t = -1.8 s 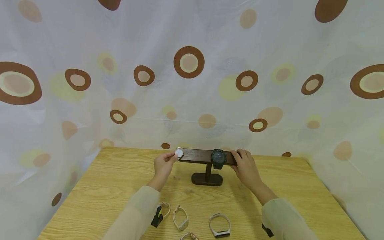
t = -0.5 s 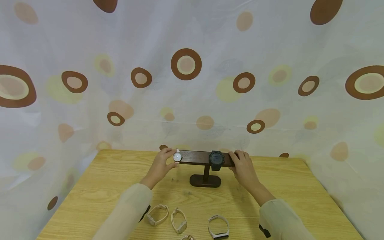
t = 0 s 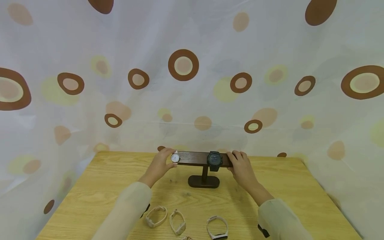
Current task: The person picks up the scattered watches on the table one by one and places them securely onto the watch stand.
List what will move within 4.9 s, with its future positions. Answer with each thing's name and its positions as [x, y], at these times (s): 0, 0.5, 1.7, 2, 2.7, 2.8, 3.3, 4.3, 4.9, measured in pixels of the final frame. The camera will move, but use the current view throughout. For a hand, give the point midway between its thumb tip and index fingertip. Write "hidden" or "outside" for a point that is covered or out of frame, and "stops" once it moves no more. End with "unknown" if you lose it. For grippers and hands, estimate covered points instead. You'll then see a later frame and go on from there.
small white-dial watch with pale strap: [175, 158] [175, 158] [177, 158] [178, 158] [181, 158] [182, 158] [185, 159] [192, 159] [195, 159]
left hand: [182, 157] [182, 157] [184, 156] [185, 156] [188, 157] [189, 157] [191, 157] [198, 158] [202, 159]

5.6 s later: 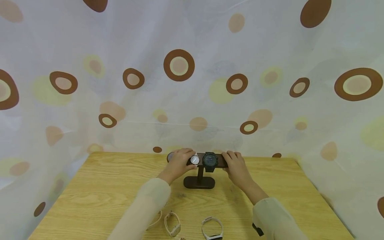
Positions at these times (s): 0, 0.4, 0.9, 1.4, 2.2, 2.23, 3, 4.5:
left hand: [201, 159] [202, 159] [202, 159] [202, 159] [191, 161] [191, 161] [184, 185] [188, 219]
right hand: [226, 159] [226, 159] [226, 159] [225, 160] [226, 160] [226, 160] [219, 175] [185, 221]

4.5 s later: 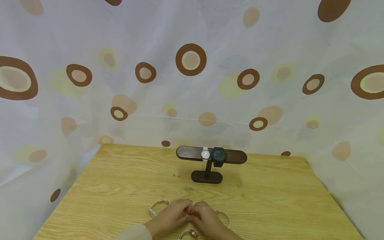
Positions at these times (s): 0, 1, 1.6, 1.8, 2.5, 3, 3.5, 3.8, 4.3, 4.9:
cream-dial watch with beige strap: hidden [194, 200] [198, 200] [200, 202] [208, 201] [214, 195] [226, 189] [230, 188] [237, 183] [245, 176]
left hand: [196, 212] [201, 197] [204, 198] [205, 198] [214, 197] [215, 188] [197, 179] [189, 170] [187, 154] [196, 155]
right hand: [193, 213] [201, 197] [203, 195] [204, 197] [211, 197] [218, 191] [229, 186] [233, 185] [240, 181] [248, 175]

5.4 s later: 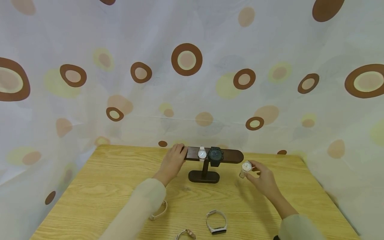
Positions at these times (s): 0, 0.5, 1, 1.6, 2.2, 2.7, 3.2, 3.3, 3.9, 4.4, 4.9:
cream-dial watch with beige strap: [247, 167] [247, 160] [245, 158] [243, 157] [240, 157] [239, 158] [237, 158] [237, 157] [235, 157] [233, 157] [231, 157]
right hand: [249, 165] [249, 158] [248, 154] [245, 155] [243, 155] [241, 155] [239, 155] [239, 156] [237, 155] [235, 155] [232, 155]

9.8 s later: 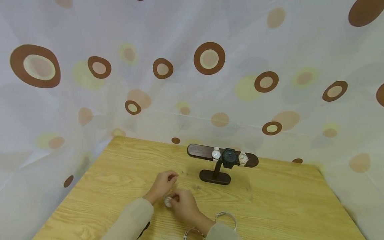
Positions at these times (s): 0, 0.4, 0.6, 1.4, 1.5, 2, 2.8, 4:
white-dial watch with cream strap: [169, 201] [186, 190] [192, 186] [196, 183] [196, 183] [195, 182] [181, 173] [181, 150]
left hand: [182, 176] [188, 174] [195, 178] [202, 181] [202, 181] [201, 180] [187, 171] [189, 150]
right hand: [175, 197] [193, 184] [199, 182] [203, 181] [203, 182] [209, 180] [254, 170] [245, 158]

